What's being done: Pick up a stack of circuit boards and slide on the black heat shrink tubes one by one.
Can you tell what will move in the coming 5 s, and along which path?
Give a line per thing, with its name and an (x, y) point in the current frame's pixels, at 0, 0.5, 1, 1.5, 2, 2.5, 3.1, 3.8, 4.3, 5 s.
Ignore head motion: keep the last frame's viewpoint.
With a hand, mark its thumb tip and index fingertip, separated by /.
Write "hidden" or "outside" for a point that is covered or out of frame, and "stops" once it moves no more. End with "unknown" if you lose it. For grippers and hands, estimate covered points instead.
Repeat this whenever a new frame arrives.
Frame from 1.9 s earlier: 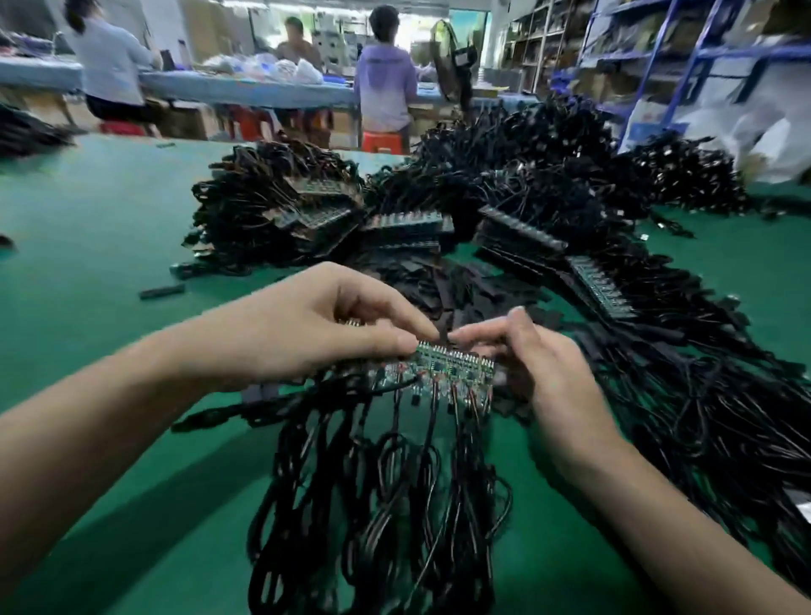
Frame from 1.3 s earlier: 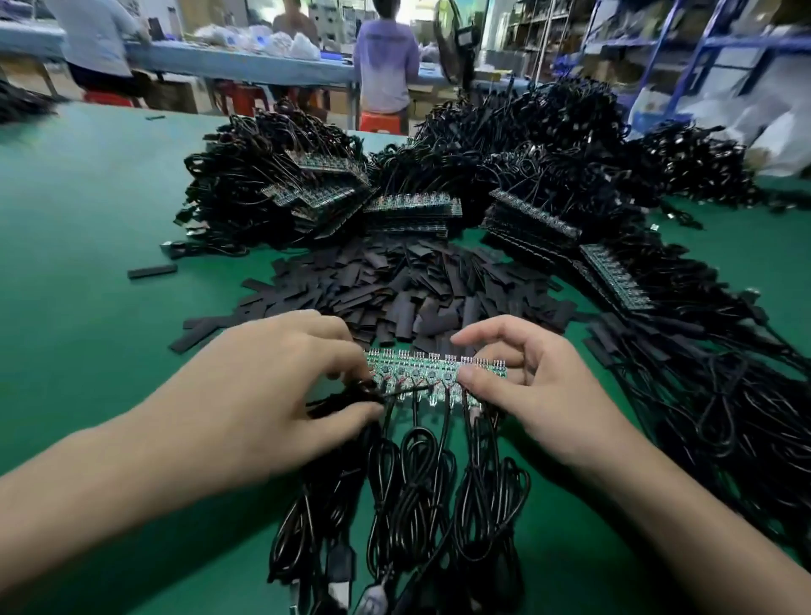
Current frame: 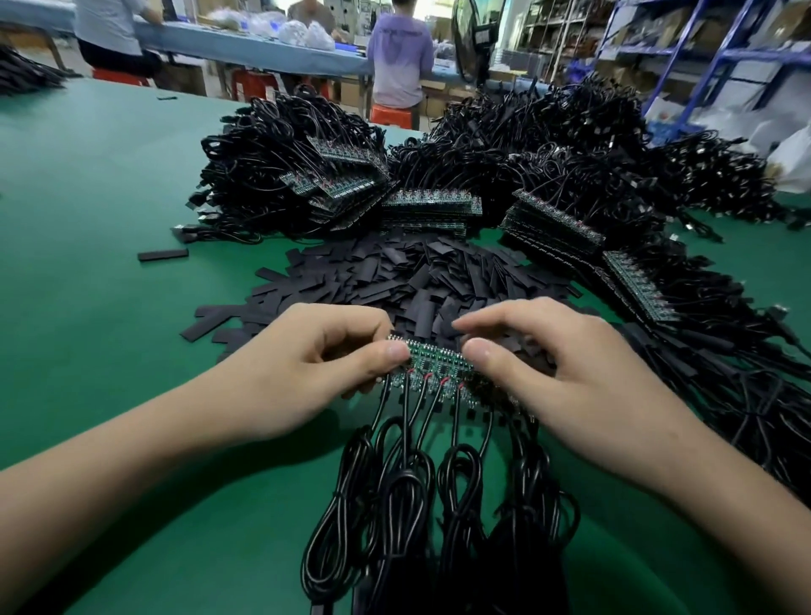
circuit board strip with black cables: (437, 372) (421, 377) (445, 422) stops
small circuit board with USB cable: hidden (388, 365) (378, 316) (627, 68) (473, 346) (464, 340) (459, 357) (441, 403) (432, 396) (428, 370)
black heat shrink tube: hidden hidden hidden hidden hidden (420, 371) (404, 355) (407, 388) (413, 390) (413, 369)
left hand: (413, 341)/(366, 380) (399, 347)/(369, 388) (397, 313)/(373, 333) (364, 340)/(311, 332) (325, 346)/(326, 335) (405, 359)/(426, 354) (416, 374)/(421, 350) (420, 403)/(432, 379) (425, 402)/(436, 379) (425, 383)/(437, 358)
right hand: (468, 343)/(450, 334) (405, 367)/(408, 379) (366, 352)/(363, 362) (633, 94)/(535, 155) (478, 356)/(465, 393) (447, 360)/(464, 381) (477, 352)/(453, 390) (451, 400)/(465, 446) (442, 391)/(431, 419) (457, 377)/(457, 379)

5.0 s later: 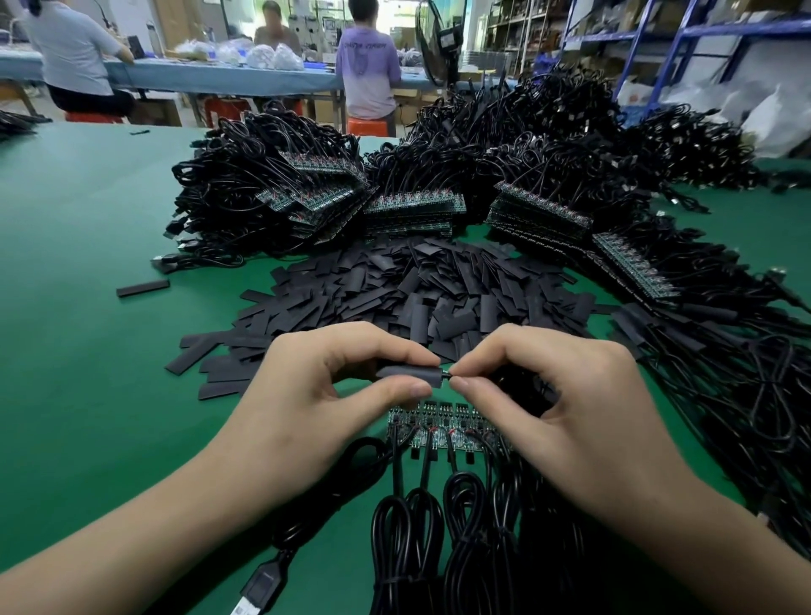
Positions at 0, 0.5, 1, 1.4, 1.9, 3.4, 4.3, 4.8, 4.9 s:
circuit board strip with black cables: (450, 427) (450, 427) (450, 427) (450, 427) (450, 427) (430, 434) (435, 438) stops
small circuit board with USB cable: (427, 375) (425, 372) (426, 373) (417, 340) (418, 340) hidden hidden hidden hidden
black heat shrink tube: (411, 375) (412, 372) (415, 372) (412, 335) (414, 334) hidden hidden hidden hidden
left hand: (425, 389)/(435, 362) (427, 382)/(436, 356) (431, 384)/(437, 354) (419, 357)/(404, 305) (428, 377)/(414, 299) (423, 483)/(385, 462) (373, 421)/(345, 452) (373, 405)/(354, 448) (372, 402)/(339, 446)
right hand: (458, 378)/(458, 381) (460, 380)/(454, 379) (454, 379)/(451, 381) (439, 386)/(436, 375) (445, 391)/(432, 372) (401, 414)/(409, 422) (404, 431)/(384, 437) (447, 425)/(385, 476) (451, 423)/(390, 476)

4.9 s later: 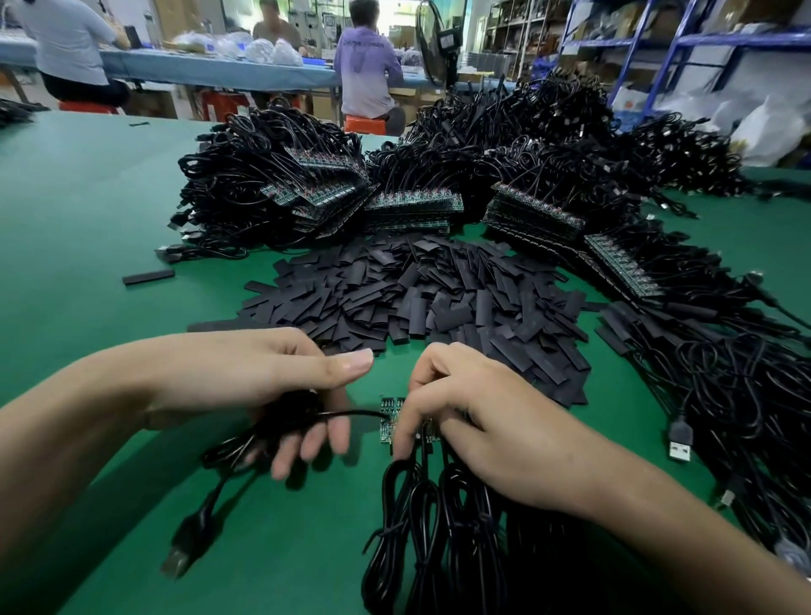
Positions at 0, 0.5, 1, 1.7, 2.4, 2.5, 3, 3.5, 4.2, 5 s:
circuit board strip with black cables: (437, 421) (441, 422) (441, 404) (444, 385) (451, 421) stops
small circuit board with USB cable: hidden hidden (397, 405) (404, 382) (410, 334) (427, 312) (671, 145) (451, 346) (441, 334) (436, 360)
black heat shrink tube: hidden hidden hidden hidden hidden hidden hidden hidden (422, 372) (396, 353)
left hand: (375, 384)/(340, 429) (406, 355)/(371, 437) (422, 406)/(398, 383) (418, 368)/(417, 383) (414, 325)/(409, 334) (396, 308)/(395, 319) (357, 356)/(349, 352) (347, 341)/(339, 344) (421, 357)/(429, 355) (414, 366)/(412, 345)
right hand: (447, 409)/(389, 456) (438, 417)/(402, 455) (421, 389)/(410, 387) (412, 367)/(416, 378) (408, 353)/(401, 377) (427, 332)/(408, 365) (661, 159)/(662, 216) (457, 355)/(460, 379) (438, 344)/(442, 376) (445, 353)/(449, 397)

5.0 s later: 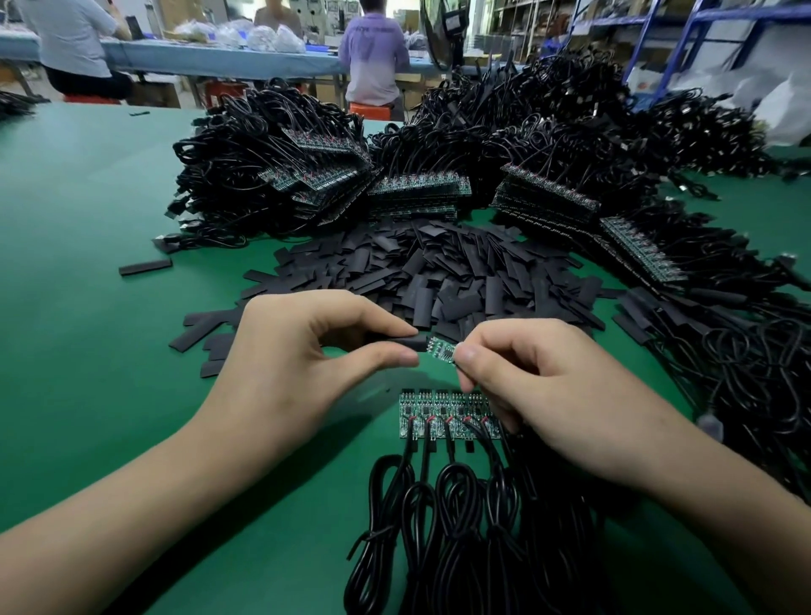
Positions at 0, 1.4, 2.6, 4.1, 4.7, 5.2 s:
small circuit board with USB cable: (444, 350) (434, 372) (431, 363) (418, 335) (423, 331) (437, 317)
black heat shrink tube: (400, 342) (417, 368) (412, 359) (415, 329) (419, 327) (435, 314)
left hand: (420, 356)/(418, 334) (420, 372)/(428, 361) (432, 377)/(434, 350) (427, 362)/(425, 288) (423, 358)/(421, 284) (435, 352)/(429, 280)
right hand: (454, 342)/(458, 389) (447, 374)/(447, 398) (453, 369)/(449, 391) (437, 363)/(435, 373) (435, 359)/(429, 352) (453, 343)/(452, 349)

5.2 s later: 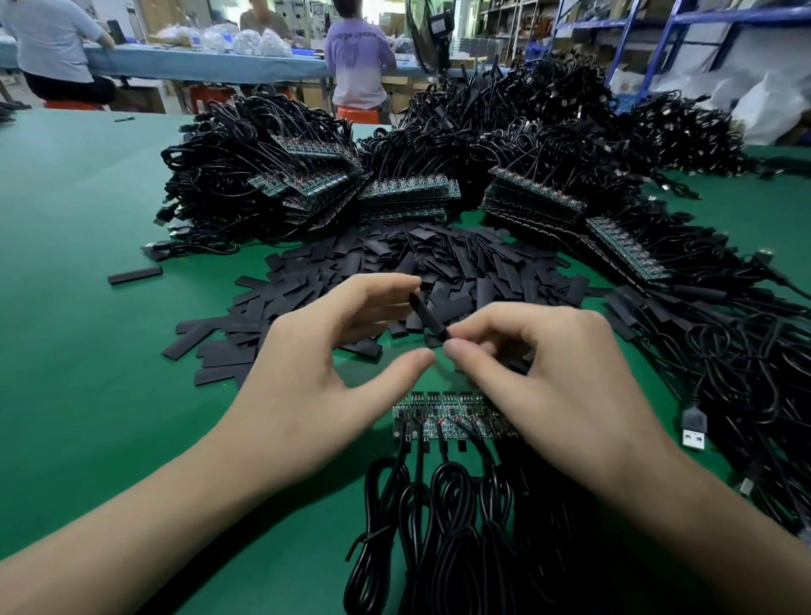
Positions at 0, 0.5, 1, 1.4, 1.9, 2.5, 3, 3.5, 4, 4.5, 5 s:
circuit board strip with black cables: (452, 417) (452, 417) (456, 391) (457, 388) (451, 428) stops
small circuit board with USB cable: (431, 320) (677, 237) hidden hidden hidden hidden hidden hidden hidden hidden hidden
small circuit board with USB cable: hidden hidden (406, 392) (409, 386) (404, 333) (577, 219) (498, 285) (444, 321) (443, 357) (440, 376) (424, 382)
black heat shrink tube: (428, 317) (674, 234) hidden hidden hidden hidden hidden hidden hidden hidden hidden
black heat shrink tube: hidden hidden hidden hidden hidden hidden (463, 323) (427, 356) (397, 349) (399, 371) (409, 380)
left hand: (430, 354)/(422, 284) (429, 422)/(415, 382) (424, 414)/(413, 378) (412, 391)/(412, 390) (410, 341)/(388, 348) (475, 307)/(469, 289) (462, 324)/(461, 320) (450, 384)/(445, 339) (409, 368)/(410, 344) (410, 385)/(414, 358) (425, 394)/(430, 364)
right hand: (447, 344)/(445, 350) (672, 257)/(701, 268) (416, 381)/(426, 395) (421, 380)/(422, 390) (398, 377)/(403, 405) (587, 231)/(588, 273) (490, 294)/(492, 335) (451, 334)/(456, 375) (461, 362)/(490, 404) (454, 381)/(488, 417) (437, 386)/(451, 421)

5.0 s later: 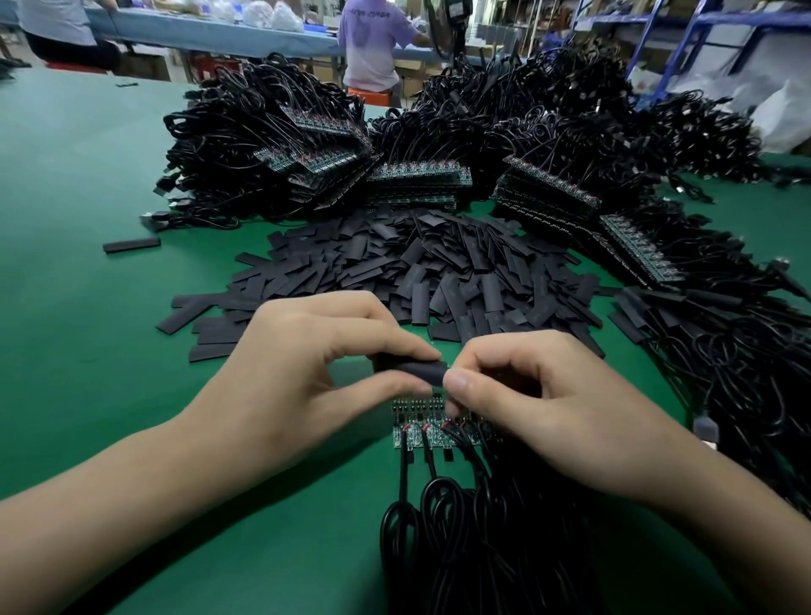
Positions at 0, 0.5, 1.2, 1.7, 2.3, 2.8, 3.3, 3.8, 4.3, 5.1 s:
circuit board strip with black cables: (444, 425) (444, 425) (444, 425) (444, 425) (444, 425) (444, 425) (444, 425) (464, 390) (464, 382) (448, 419)
small circuit board with USB cable: (428, 373) (429, 363) (423, 363) (418, 355) (417, 321) (423, 316) (665, 300) hidden hidden hidden
small circuit board with USB cable: hidden hidden hidden hidden hidden hidden hidden (414, 391) (414, 376) (384, 315)
black heat shrink tube: (413, 369) (414, 359) (412, 359) (405, 351) (415, 317) (420, 312) (662, 298) hidden hidden hidden
left hand: (429, 384)/(436, 354) (433, 371)/(432, 352) (435, 374)/(444, 355) (426, 362)/(432, 340) (441, 359)/(418, 262) (429, 353)/(418, 263) (459, 441)/(435, 397) (443, 417)/(430, 371) (422, 382)/(416, 389) (410, 325)/(381, 331)
right hand: (442, 377)/(453, 414) (455, 357)/(448, 415) (449, 367)/(434, 395) (444, 362)/(425, 374) (430, 369)/(439, 363) (435, 370)/(443, 340) (634, 311)/(644, 288) (434, 388)/(445, 399) (433, 382)/(430, 384) (413, 371)/(398, 345)

